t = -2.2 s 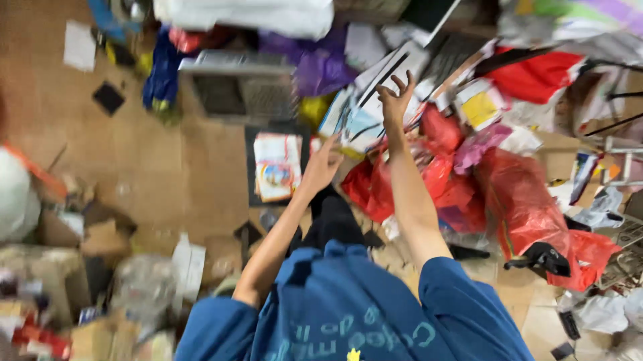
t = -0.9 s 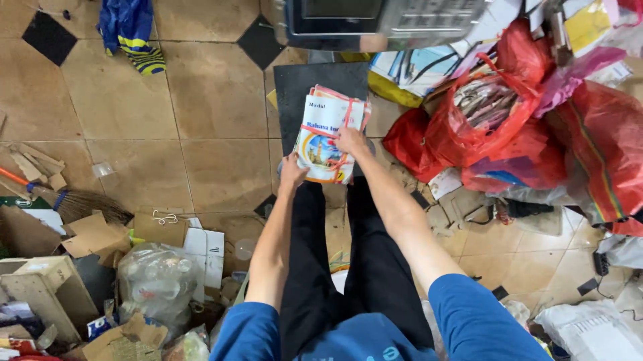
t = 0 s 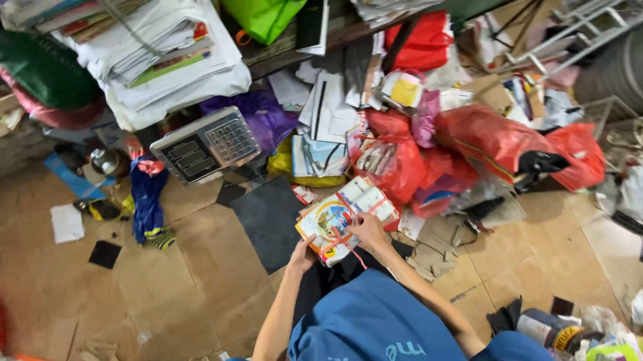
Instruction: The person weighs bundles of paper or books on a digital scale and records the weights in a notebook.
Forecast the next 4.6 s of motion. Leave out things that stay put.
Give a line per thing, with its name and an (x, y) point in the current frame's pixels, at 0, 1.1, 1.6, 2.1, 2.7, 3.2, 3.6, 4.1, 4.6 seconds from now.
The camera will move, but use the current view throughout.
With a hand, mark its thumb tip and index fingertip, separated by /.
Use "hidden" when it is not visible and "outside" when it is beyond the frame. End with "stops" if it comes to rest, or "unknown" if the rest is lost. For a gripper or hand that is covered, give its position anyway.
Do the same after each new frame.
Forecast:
white and orange book bundle tied with red string: (347, 220) outside outside outside stops
left hand: (315, 235)/(318, 227) (355, 16)/outside (370, 15)/(363, 2) (315, 203)/(312, 203) (253, 296)/(245, 293) (226, 294)/(217, 290) (194, 310)/(195, 305) (185, 279)/(185, 271) (119, 215)/(115, 209)
right hand: (347, 228)/(359, 226) (396, 4)/outside (385, 4)/outside (386, 150)/(389, 133) (349, 225)/(353, 229) (302, 239)/(302, 235) (336, 270)/(338, 271) (271, 280)/(274, 271) (155, 193)/(153, 178)

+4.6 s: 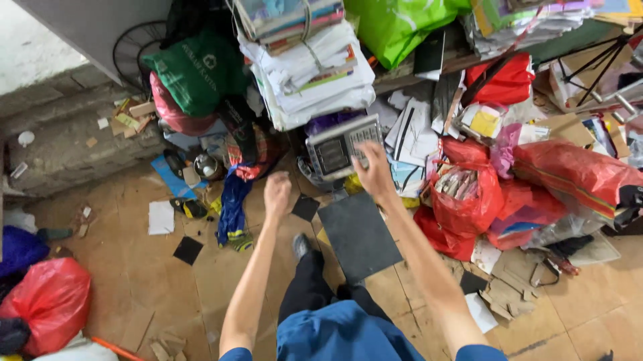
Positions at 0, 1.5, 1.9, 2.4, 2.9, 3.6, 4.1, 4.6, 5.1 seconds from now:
teal textbook bundle tied with pale string: (289, 16) (307, 41) (301, 11) (306, 93) (361, 201) (373, 304) (382, 288) (368, 261) (350, 235)
left hand: (287, 182)/(285, 177) (279, 62)/(244, 56) (291, 84)/(249, 83) (314, 132)/(324, 146) (369, 267)/(325, 268) (360, 329)/(339, 334) (361, 309)/(361, 310) (355, 286)/(365, 290) (352, 260)/(354, 265)
right hand: (354, 159)/(356, 146) (288, 6)/(296, 26) (251, 3)/(277, 32) (284, 140)/(318, 167) (353, 263)/(377, 284) (373, 311)/(382, 312) (384, 296)/(390, 296) (368, 265)/(372, 262) (361, 237)/(361, 237)

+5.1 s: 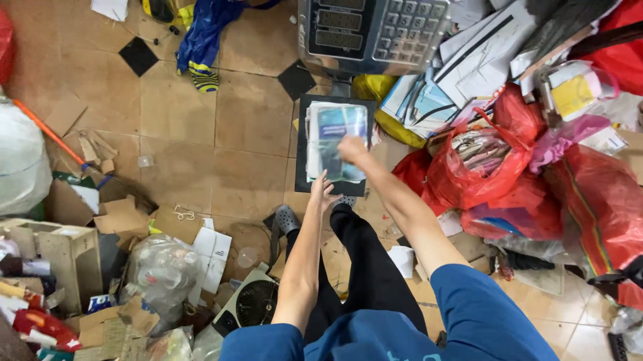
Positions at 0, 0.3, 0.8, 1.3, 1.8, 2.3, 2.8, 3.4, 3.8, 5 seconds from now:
teal textbook bundle tied with pale string: (338, 141) (350, 145) (349, 124) stops
left hand: (324, 169)/(324, 173) (338, 165)/(327, 166) (367, 44)/(331, 6) (359, 29)/outside (341, 36)/(328, 17) (345, 26)/(331, 8) (351, 20)/(339, 2) stops
right hand: (347, 151)/(348, 151) (354, 155)/(349, 149) (433, 23)/outside (402, 21)/outside (388, 90)/(426, 68) (391, 80)/(429, 42) (395, 60)/(408, 10) (421, 17)/outside (389, 55)/(411, 8) (377, 69)/(405, 26)

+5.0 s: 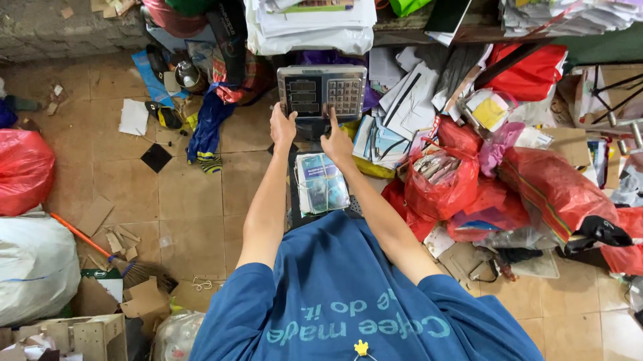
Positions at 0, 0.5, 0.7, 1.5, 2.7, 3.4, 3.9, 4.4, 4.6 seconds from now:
left hand: (296, 112)/(283, 102) (293, 114)/(281, 104) (294, 112)/(281, 102) (297, 113)/(285, 104) (294, 110)/(279, 101) (325, 123)/(319, 109) (334, 125)/(328, 102) (334, 139)/(320, 109) (327, 135)/(318, 108)
right hand: (324, 137)/(334, 104) (324, 135)/(333, 102) (325, 133)/(333, 101) (332, 121)/(334, 92) (338, 130)/(336, 99) (340, 149)/(342, 120) (345, 143)/(351, 116) (343, 133)/(341, 101) (343, 131)/(341, 98)

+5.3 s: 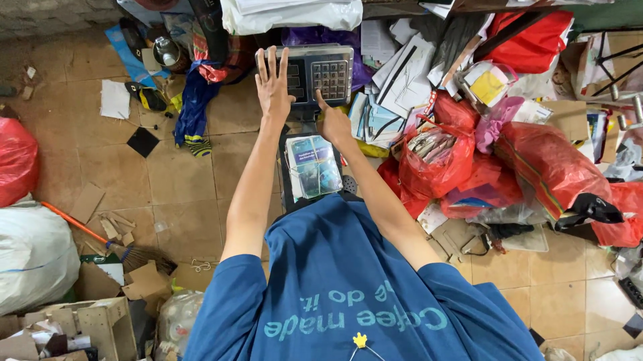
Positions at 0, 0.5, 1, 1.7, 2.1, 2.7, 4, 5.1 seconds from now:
right hand: (323, 121)/(318, 88) (324, 120)/(319, 85) (324, 117)/(323, 81) (318, 123)/(319, 87) (324, 118)/(329, 81) (322, 120)/(318, 87) (319, 126)/(323, 91) (344, 116)/(349, 82)

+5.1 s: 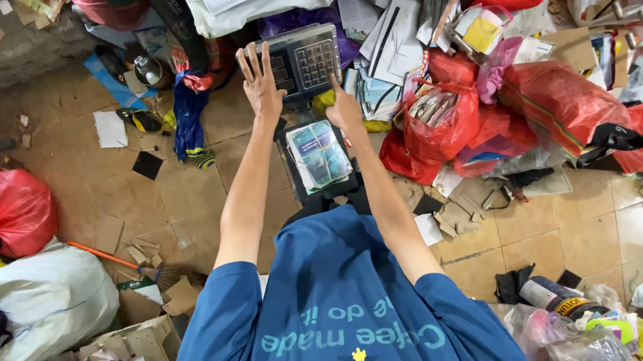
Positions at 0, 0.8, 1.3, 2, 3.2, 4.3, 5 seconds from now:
left hand: (284, 90)/(263, 41) (278, 97)/(262, 50) (281, 99)/(265, 50) (285, 98)/(269, 49) (281, 99)/(271, 55) stops
right hand: (333, 109)/(333, 72) (333, 118)/(327, 80) (331, 121)/(327, 81) (326, 106)/(328, 64) (323, 115)/(322, 75) (319, 116)/(321, 74) (319, 119)/(318, 76)

